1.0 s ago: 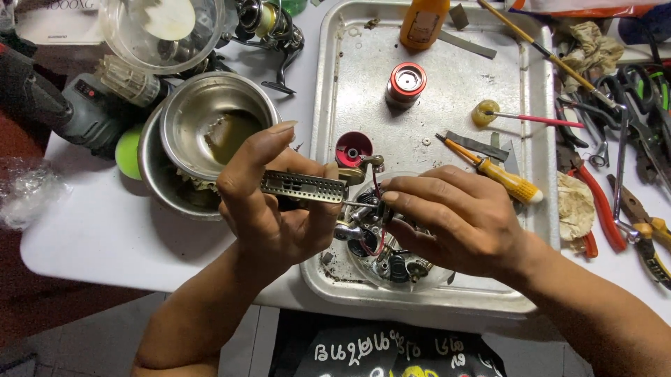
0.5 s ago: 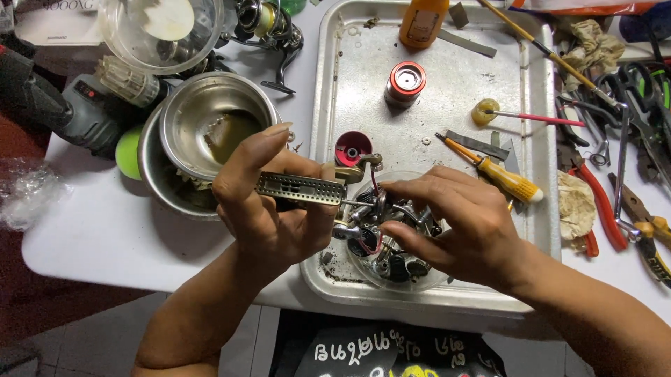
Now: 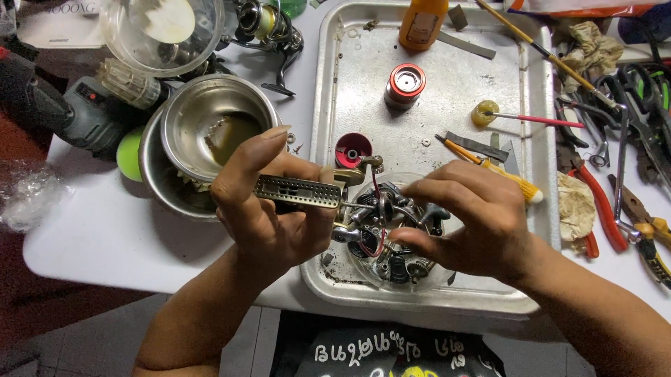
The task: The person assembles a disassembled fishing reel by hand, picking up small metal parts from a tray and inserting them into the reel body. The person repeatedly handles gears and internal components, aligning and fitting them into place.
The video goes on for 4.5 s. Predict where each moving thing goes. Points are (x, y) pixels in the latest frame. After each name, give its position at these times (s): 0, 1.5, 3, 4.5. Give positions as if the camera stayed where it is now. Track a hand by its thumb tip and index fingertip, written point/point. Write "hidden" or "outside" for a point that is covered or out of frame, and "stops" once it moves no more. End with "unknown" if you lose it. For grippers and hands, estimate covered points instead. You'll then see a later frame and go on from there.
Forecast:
fishing reel body with red bail wire: (330, 202) (324, 188) (341, 191) (352, 214)
left hand: (323, 178)/(275, 147) (303, 133)/(275, 100) (341, 162)/(307, 127) (363, 202)/(350, 190)
right hand: (388, 240)/(408, 192) (412, 231)/(415, 193) (393, 218)/(403, 205) (388, 221)/(398, 226)

